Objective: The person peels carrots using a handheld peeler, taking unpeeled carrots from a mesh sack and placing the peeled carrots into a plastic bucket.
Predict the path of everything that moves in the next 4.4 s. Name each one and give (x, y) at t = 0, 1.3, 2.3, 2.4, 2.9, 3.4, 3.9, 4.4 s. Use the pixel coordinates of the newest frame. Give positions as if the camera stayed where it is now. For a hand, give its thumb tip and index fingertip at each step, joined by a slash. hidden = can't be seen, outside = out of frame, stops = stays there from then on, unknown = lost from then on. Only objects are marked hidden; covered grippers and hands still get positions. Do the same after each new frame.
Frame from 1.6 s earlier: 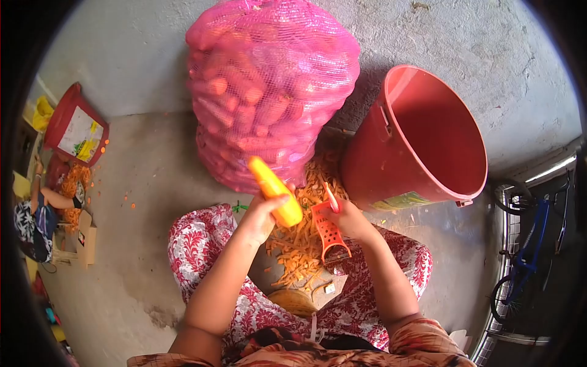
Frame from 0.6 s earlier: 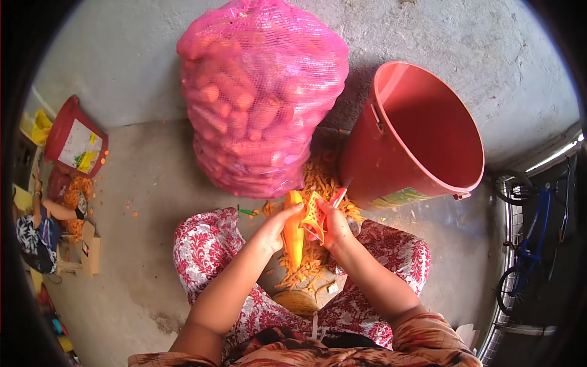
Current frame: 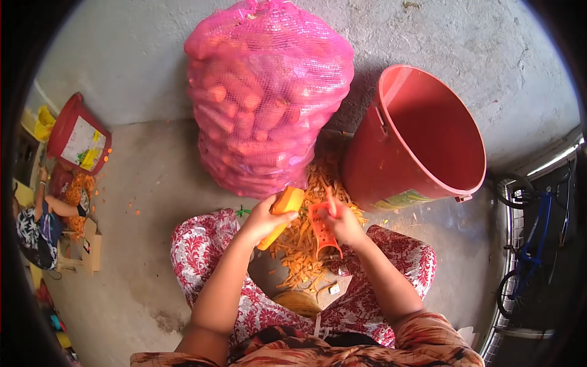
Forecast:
peeled carrot: (282, 216) (279, 204) (281, 211) (282, 211) (282, 209) (283, 208) (280, 205) (299, 226)
orange plastic peeler: (324, 230) (314, 248) (312, 250) (313, 250) (314, 247) (314, 246) (317, 231) (334, 183)
red-handled knife: (330, 200) (307, 218) (305, 220) (304, 219) (307, 217) (308, 216) (323, 201) (369, 166)
left hand: (297, 215)/(290, 196) (279, 214)/(276, 189) (277, 228)/(276, 199) (277, 226)/(277, 197) (285, 224)/(280, 196) (282, 224)/(279, 196) (295, 207)/(280, 183) (310, 239)/(302, 202)
right hand: (322, 212)/(319, 208) (306, 237)/(305, 237) (304, 239)/(300, 240) (305, 238)/(300, 239) (307, 234)/(305, 235) (307, 233)/(305, 234) (315, 216)/(314, 215) (340, 169)/(347, 164)

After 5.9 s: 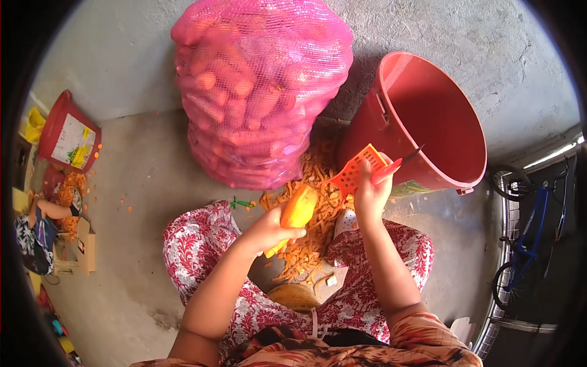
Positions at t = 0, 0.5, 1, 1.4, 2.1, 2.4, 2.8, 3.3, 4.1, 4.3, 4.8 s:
peeled carrot: (295, 216) (293, 216) (298, 214) (298, 216) (304, 214) (294, 210) (295, 203) (284, 189) (456, 120) (437, 149) hidden
orange plastic peeler: (356, 172) (333, 184) (333, 180) (334, 180) (358, 164) (363, 166) (359, 198) (362, 208) (352, 232) (351, 232) (347, 228)
red-handled knife: (393, 166) (355, 200) (370, 162) (367, 175) (378, 160) (395, 158) (359, 159) (357, 171) (328, 209) (327, 205) (320, 203)
left hand: (305, 234)/(303, 216) (309, 219)/(304, 209) (313, 224)/(310, 207) (313, 226)/(311, 207) (313, 233)/(312, 222) (306, 222)/(303, 205) (293, 231)/(305, 199) (295, 214)/(297, 184) (501, 120)/(515, 104) outside (250, 21)/(258, 22)
right hand: (365, 161)/(373, 154) (331, 180)/(350, 168) (337, 169)/(350, 161) (337, 173)/(353, 161) (364, 161)/(379, 152) (368, 161)/(382, 152) (365, 184)/(373, 171) (365, 193)/(370, 184) (345, 222)/(343, 213) (345, 218)/(344, 208) (336, 213)/(337, 204)

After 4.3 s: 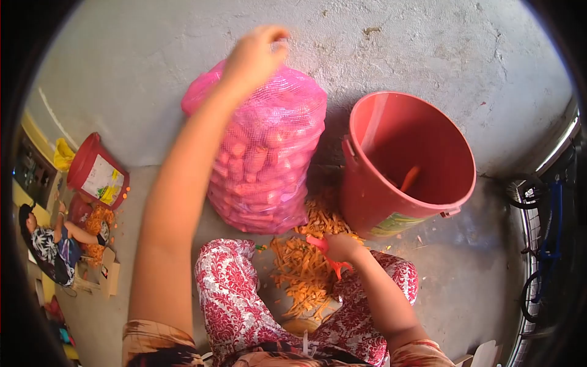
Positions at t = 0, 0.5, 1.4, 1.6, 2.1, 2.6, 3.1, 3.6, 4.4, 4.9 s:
thick unpeeled carrot: hidden hidden hidden hidden hidden hidden (215, 94) (186, 105) (268, 251) (267, 243)
orange plastic peeler: (336, 262) (330, 259) (327, 257) (322, 253) (312, 247) (315, 246) (318, 245) (313, 236) (314, 242) (314, 264)
red-handled knife: (313, 240) (306, 239) (302, 236) (299, 231) (288, 225) (293, 223) (296, 222) (299, 212) (329, 215) (305, 241)
left hand: (283, 45)/(282, 35) (234, 98)/(241, 97) (217, 95)/(217, 102) (219, 112)/(223, 110) (220, 125)/(230, 116) (227, 120)/(232, 119) (216, 105)/(222, 90) (181, 116)/(171, 94) (242, 230)/(264, 229) (275, 244)/(278, 236)
right hand: (328, 251)/(329, 242) (319, 247)/(321, 239) (316, 246)/(317, 236) (313, 241)/(314, 234) (305, 235)/(304, 228) (307, 233)/(308, 224) (311, 232)/(311, 222) (309, 226)/(311, 216) (313, 228)/(312, 227) (312, 258)/(314, 249)

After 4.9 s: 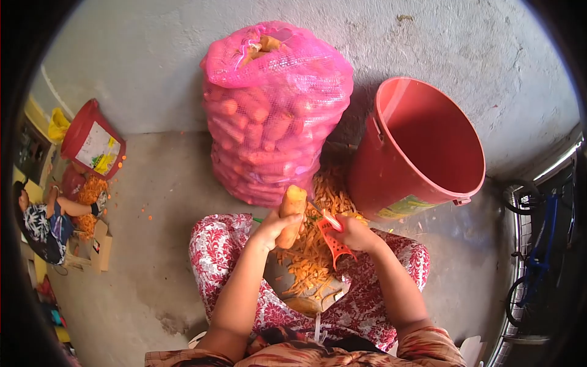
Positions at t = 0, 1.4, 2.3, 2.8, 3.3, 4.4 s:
thick unpeeled carrot: (291, 216) (300, 225) (291, 224) (292, 234) (277, 216) (295, 210)
orange plastic peeler: (335, 240) (336, 237) (339, 240) (338, 242) (335, 240) (358, 176)
red-handled knife: (327, 216) (326, 208) (322, 212) (320, 215) (318, 213) (379, 162)
left hand: (301, 217)/(302, 209) (308, 237)/(310, 222) (282, 202)/(300, 205) (290, 216)/(303, 220) (250, 199)/(266, 198) (270, 202)/(292, 184)
right hand: (333, 234)/(335, 225) (334, 224)/(337, 219) (337, 227)/(336, 220) (332, 228)/(334, 222) (329, 227)/(332, 221) (365, 166)/(369, 164)

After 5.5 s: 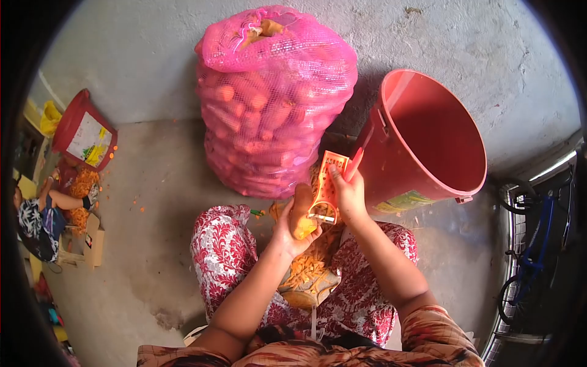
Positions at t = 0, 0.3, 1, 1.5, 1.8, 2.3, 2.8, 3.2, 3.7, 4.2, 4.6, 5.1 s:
thick unpeeled carrot: (302, 212) (306, 226) (311, 215) (310, 221) (305, 227) (302, 230) (302, 233) (312, 225) (302, 232) (302, 215) (305, 230) (304, 217)
orange plastic peeler: (327, 187) (315, 197) (342, 190) (354, 179) (321, 189) (315, 202) (319, 197) (358, 156) (311, 203) (330, 182) (310, 202) (321, 190)
red-handled knife: (356, 159) (342, 174) (379, 171) (398, 160) (356, 164) (348, 181) (353, 179) (392, 143) (341, 185) (369, 161) (339, 180) (361, 165)
left hand: (292, 199)/(311, 200) (297, 202)/(313, 199) (300, 200)/(318, 202) (306, 204)/(326, 210) (299, 203)/(321, 212) (295, 198)/(314, 200) (297, 204)/(316, 208) (305, 208)/(327, 214) (295, 200)/(311, 199) stops
right hand: (332, 166)/(330, 165) (319, 179)/(322, 174) (347, 174)/(350, 173) (362, 162)/(365, 157) (325, 176)/(340, 161) (312, 196)/(322, 176) (317, 189)/(326, 172) (363, 148)/(370, 143) (308, 197)/(315, 182) (331, 173)/(337, 164) (310, 190)/(316, 175) (322, 178)/(326, 169)

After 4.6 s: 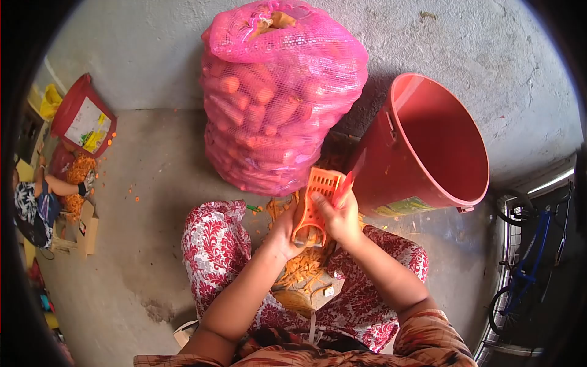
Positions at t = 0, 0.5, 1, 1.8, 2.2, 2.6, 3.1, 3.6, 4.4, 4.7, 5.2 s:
thick unpeeled carrot: (307, 231) (307, 218) (316, 227) (310, 225) (303, 220) (308, 229) (306, 226) (305, 234) (307, 238) (310, 224) (306, 238)
orange plastic peeler: (316, 204) (329, 192) (353, 163) (331, 189) (334, 195) (332, 192) (373, 158) (316, 198) (314, 211) (364, 159) (314, 206)
red-handled knife: (348, 183) (371, 170) (379, 154) (369, 171) (379, 177) (367, 174) (407, 145) (350, 177) (348, 201) (401, 146) (346, 195)
left hand: (296, 197)/(315, 199) (296, 197)/(314, 199) (305, 204)/(327, 216) (299, 199)/(323, 205) (295, 197)/(315, 200) (298, 201)/(324, 211) (296, 203)/(319, 216) (294, 204)/(313, 207) (293, 198)/(314, 202) (300, 204)/(321, 212) (299, 202)/(315, 201)
right hand: (317, 192)/(324, 176) (330, 180)/(335, 170) (355, 156)/(363, 150) (332, 178)/(337, 165) (332, 184)/(340, 168) (330, 182)/(335, 168) (378, 145)/(384, 142) (317, 189)/(323, 174) (313, 204)/(321, 189) (369, 147)/(376, 142) (312, 199)/(321, 184)

